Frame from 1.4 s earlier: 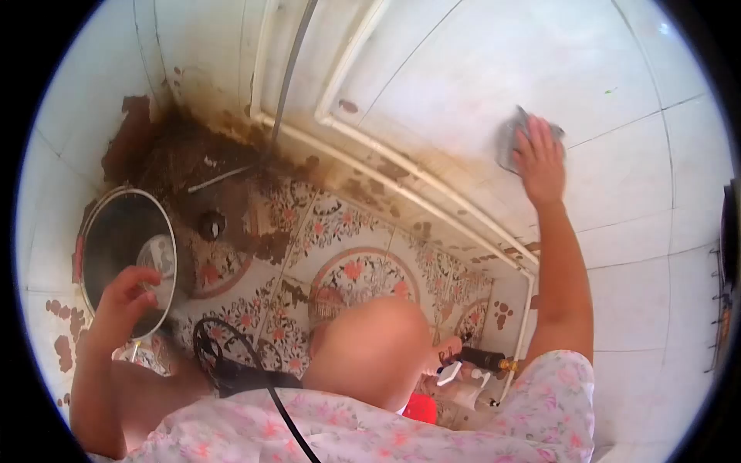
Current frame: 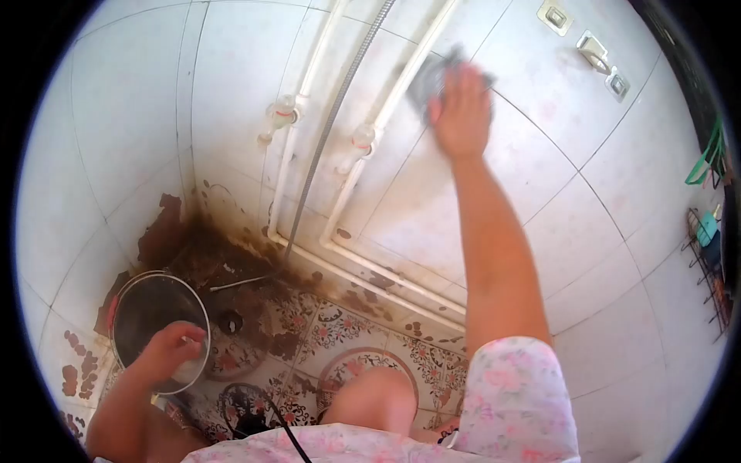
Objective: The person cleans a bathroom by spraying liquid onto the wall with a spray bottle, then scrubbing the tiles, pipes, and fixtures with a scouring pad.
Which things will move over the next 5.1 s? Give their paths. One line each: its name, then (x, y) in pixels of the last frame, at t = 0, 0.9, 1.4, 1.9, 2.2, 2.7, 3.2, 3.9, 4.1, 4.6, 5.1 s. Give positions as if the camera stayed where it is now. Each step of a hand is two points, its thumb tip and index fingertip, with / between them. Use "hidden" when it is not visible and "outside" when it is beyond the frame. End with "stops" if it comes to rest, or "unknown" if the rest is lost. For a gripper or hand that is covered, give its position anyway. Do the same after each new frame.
grey mesh scouring cloth: (443, 83) (381, 184) (390, 96) (450, 79) outside outside (368, 87) (343, 37) outside outside (340, 65)
left hand: (197, 347)/(200, 336) (213, 371)/(217, 355) (218, 372)/(225, 359) (183, 401)/(187, 382) (200, 388)/(207, 370) (188, 407)/(192, 384) (190, 403)/(196, 382) (189, 389)/(199, 372) (187, 389)/(197, 370) (188, 399)/(197, 380) (198, 392)/(206, 378)
right hand: (435, 95)/(451, 69) (393, 193)/(384, 170) (395, 118)/(384, 93) (448, 102)/(446, 72) outside outside (370, 103)/(364, 79) (360, 56)/(352, 29) outside (395, 10)/outside (341, 90)/(331, 70)

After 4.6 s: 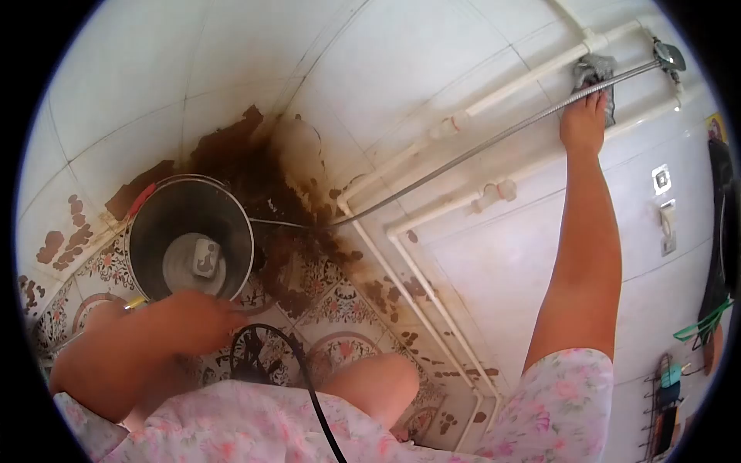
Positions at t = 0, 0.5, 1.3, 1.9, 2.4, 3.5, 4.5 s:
grey mesh scouring cloth: (594, 83) (504, 110) (571, 146) (449, 220) (540, 190) (460, 299) (455, 310)
left hand: (224, 342)/(240, 324) (235, 336)/(247, 323) (227, 339)/(243, 319) (235, 339)/(249, 322) (240, 335)/(251, 318) (240, 333)/(254, 319) (230, 335)/(247, 317)
right hand: (566, 97)/(574, 79) (494, 130)/(494, 108) (583, 162)/(585, 150) (434, 241)/(443, 226) (516, 201)/(536, 191) (467, 322)/(469, 311) (444, 323)/(453, 313)

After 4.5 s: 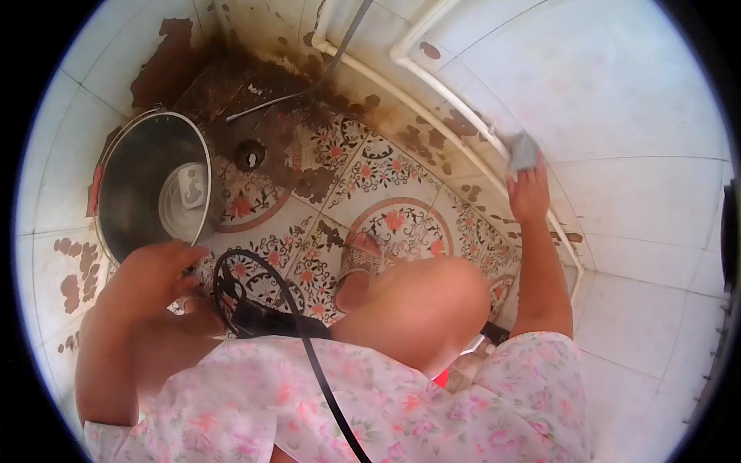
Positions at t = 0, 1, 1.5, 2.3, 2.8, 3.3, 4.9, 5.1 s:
grey mesh scouring cloth: (522, 154) (672, 121) (587, 108) (642, 139) outside hidden (445, 136) (409, 144)
white patterned mug: (191, 185) (191, 185) (191, 185) (191, 185) (191, 187) (169, 208) (155, 206) (175, 204)
left hand: (189, 284)/(201, 251) (192, 300)/(196, 271) (194, 316)/(204, 285) (165, 200)/(164, 191) (185, 198)/(183, 195) (166, 201)/(165, 204) (155, 194)/(151, 195) (173, 204)/(172, 197)
right hand: (510, 173)/(521, 158) (634, 77)/(670, 90) (546, 75)/(588, 84) (608, 136)/(628, 125) (526, 4)/outside unknown

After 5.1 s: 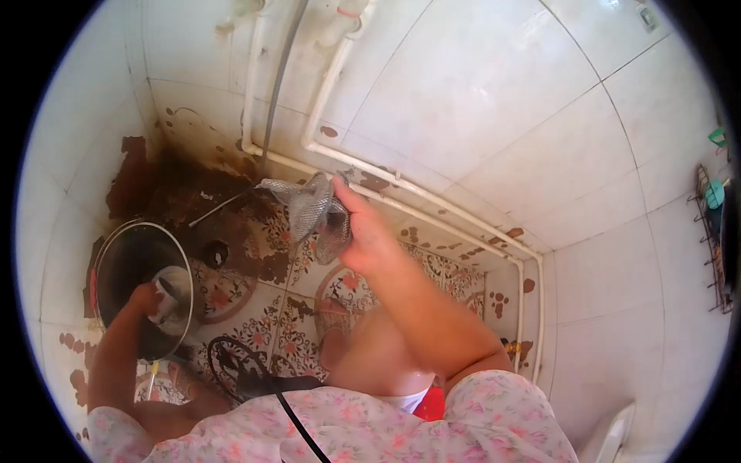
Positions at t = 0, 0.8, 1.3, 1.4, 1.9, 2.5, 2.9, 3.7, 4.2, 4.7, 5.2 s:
grey mesh scouring cloth: (315, 211) (323, 256) (374, 202) (409, 190) (525, 166) (486, 159) outside (340, 144) (267, 75) (286, 39) (283, 99)
white patterned mug: (163, 300) (142, 273) (493, 150) (495, 145) (190, 269) (118, 248) (132, 288) (164, 307) (136, 304) stops
left hand: (160, 304)/(158, 298) (125, 267)/(125, 277) (483, 126)/(463, 138) (491, 123)/(472, 135) (156, 264)/(155, 283) (89, 250)/(96, 266) (120, 281)/(123, 294) (163, 325)/(159, 315) (143, 315)/(148, 299) (156, 348)/(164, 329) (161, 361)/(166, 336)
right hand: (342, 177)/(323, 181) (330, 216)/(321, 220) (404, 187)/(387, 185) (433, 187)/(416, 180) (555, 166)/(540, 153) (459, 148)/(488, 142) (392, 21)/outside (358, 158)/(347, 148) (297, 81)/(280, 55) (293, 61)/(286, 34) (298, 112)/(289, 86)

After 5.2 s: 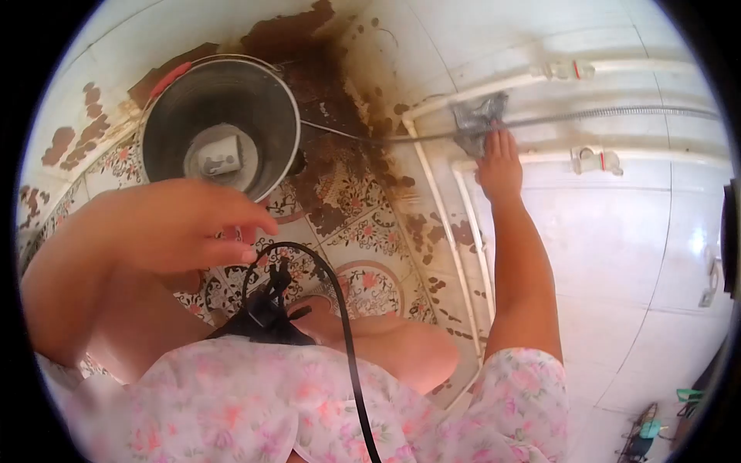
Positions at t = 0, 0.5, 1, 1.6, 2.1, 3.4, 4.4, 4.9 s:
grey mesh scouring cloth: (480, 122) (436, 112) (467, 106) (414, 96) (454, 149) (447, 197) (420, 203) (417, 203)
left hand: (240, 256)/(259, 228) (223, 255)/(243, 224) (211, 244)/(239, 213) (198, 244)/(224, 206) (204, 258)/(231, 220) (203, 274)/(220, 235) (215, 248)/(240, 216) (216, 231)/(245, 204)
right hand: (481, 142)/(493, 118) (437, 135)/(451, 112) (483, 116)/(483, 97) (431, 104)/(424, 95) (461, 149)/(462, 144) (440, 211)/(442, 200) (426, 217)/(424, 203) (421, 222)/(421, 205)

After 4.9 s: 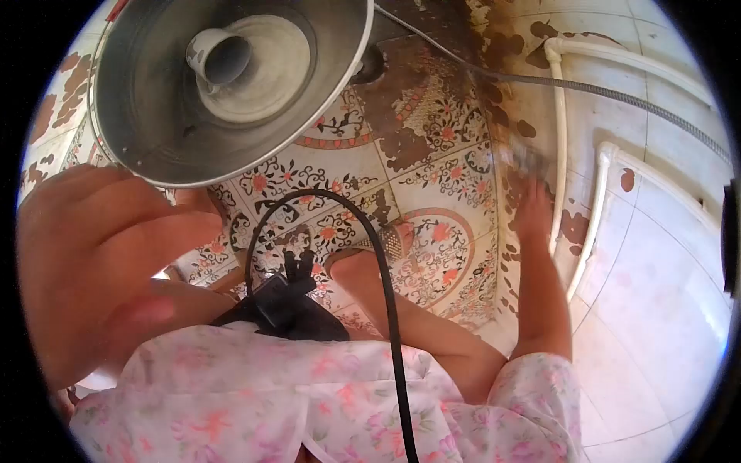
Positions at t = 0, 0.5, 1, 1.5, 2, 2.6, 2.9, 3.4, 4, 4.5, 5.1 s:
grey mesh scouring cloth: (527, 166) (535, 101) (506, 31) (504, 129) (498, 177) (502, 216) (479, 284) (510, 302) (523, 323) (527, 323) (532, 306)
left hand: (158, 301)/(201, 237) (170, 299)/(214, 231) (199, 281)/(244, 207) (200, 277)/(252, 202) (210, 272)/(274, 192) (215, 388)/(278, 364) (246, 429)/(283, 380) (268, 362)/(293, 351) (240, 352)/(250, 341) (259, 358)/(252, 352) (270, 387)/(261, 389)
right hand: (524, 191)/(531, 169) (528, 151)/(534, 127) (507, 74)/(506, 57) (504, 149)/(505, 135) (507, 197)/(509, 186) (523, 248)/(519, 239) (541, 289)/(536, 278) (561, 321)/(562, 305) (566, 342)/(565, 333) (565, 341)/(565, 331) (579, 328)/(580, 313)

